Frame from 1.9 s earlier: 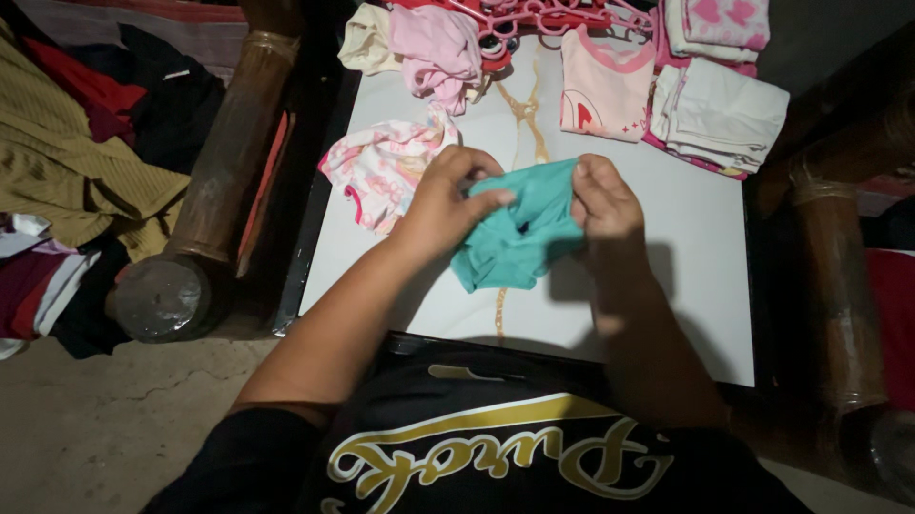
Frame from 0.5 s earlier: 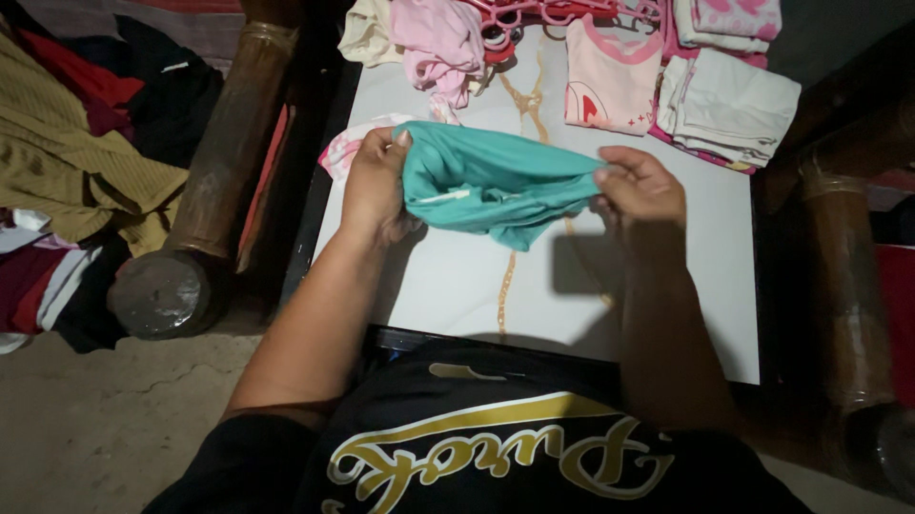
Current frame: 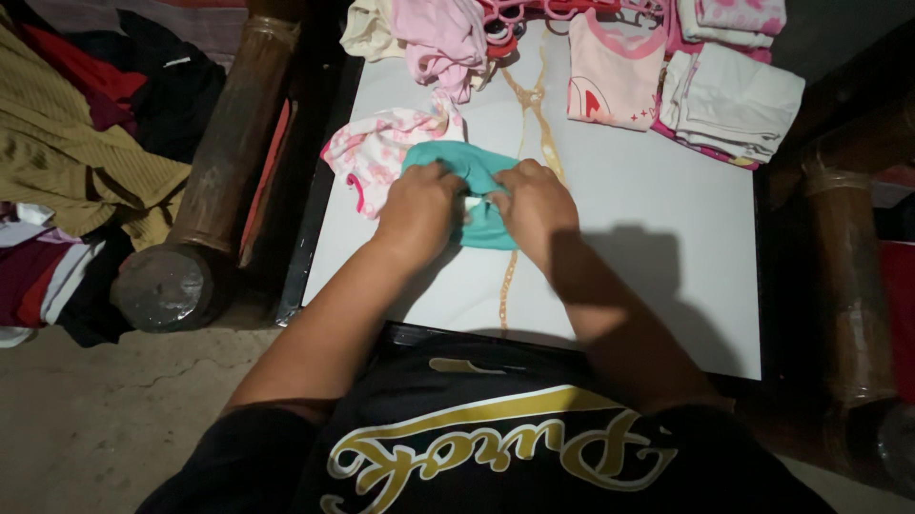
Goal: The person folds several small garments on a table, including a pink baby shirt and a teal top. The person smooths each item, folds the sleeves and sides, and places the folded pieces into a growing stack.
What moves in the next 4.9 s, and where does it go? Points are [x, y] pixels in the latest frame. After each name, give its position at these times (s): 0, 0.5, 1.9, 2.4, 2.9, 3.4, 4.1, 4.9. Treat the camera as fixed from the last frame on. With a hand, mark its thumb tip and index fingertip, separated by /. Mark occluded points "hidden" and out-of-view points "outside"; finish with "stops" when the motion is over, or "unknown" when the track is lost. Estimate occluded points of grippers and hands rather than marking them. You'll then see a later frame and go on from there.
teal camisole top with unicorn print: [473, 193] [511, 189] [473, 202] [471, 193] [555, 184] [519, 210] [516, 208] [530, 205]
left hand: [460, 209]/[465, 188] [421, 196]/[421, 184] [424, 155]/[412, 163] [392, 97]/[409, 89] [417, 80]/[376, 25] [450, 178]/[452, 155] [467, 257]/[466, 253] [421, 178]/[424, 152]
right hand: [494, 199]/[498, 182] [599, 144]/[591, 140] [495, 186]/[488, 174] [529, 194]/[528, 188] [739, 145]/[761, 140] [611, 202]/[613, 186] [599, 242]/[605, 235] [651, 189]/[658, 180]

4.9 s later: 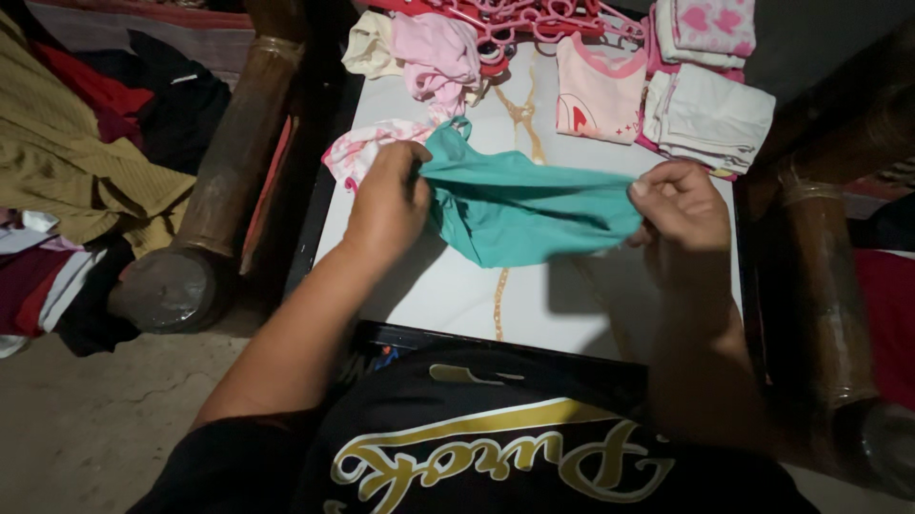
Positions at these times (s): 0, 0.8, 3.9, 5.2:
teal camisole top with unicorn print: [526, 206] [527, 190] [523, 199] [538, 234]
left hand: [420, 181]/[422, 156] [383, 144]/[386, 135] unknown
right hand: [641, 188]/[648, 180] [657, 200]/[641, 174] [622, 333]/[606, 316] [573, 229]/[607, 195]

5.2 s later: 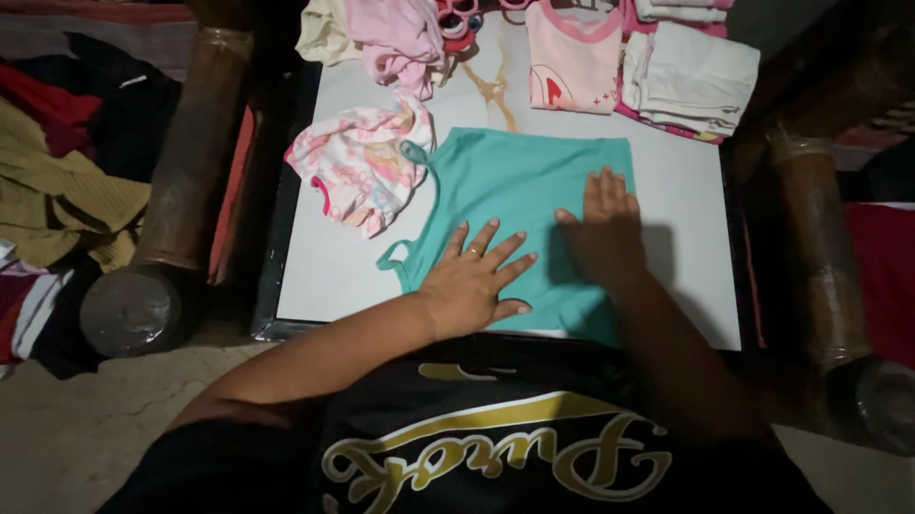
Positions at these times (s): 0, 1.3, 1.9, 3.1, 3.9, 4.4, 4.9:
teal camisole top with unicorn print: [522, 221] [533, 206] [533, 205] [545, 192] stops
left hand: [523, 306]/[530, 252] [492, 308]/[491, 239] [437, 300]/[462, 279] [470, 205]/[472, 158] [450, 245]/[465, 214] [458, 252]/[461, 208] [528, 270]/[529, 215]
right hand: [559, 213]/[592, 175] [574, 297]/[601, 244] [634, 322]/[623, 301] [642, 230]/[644, 204] [635, 261]/[634, 231] [635, 259]/[644, 227] [560, 255]/[587, 211]

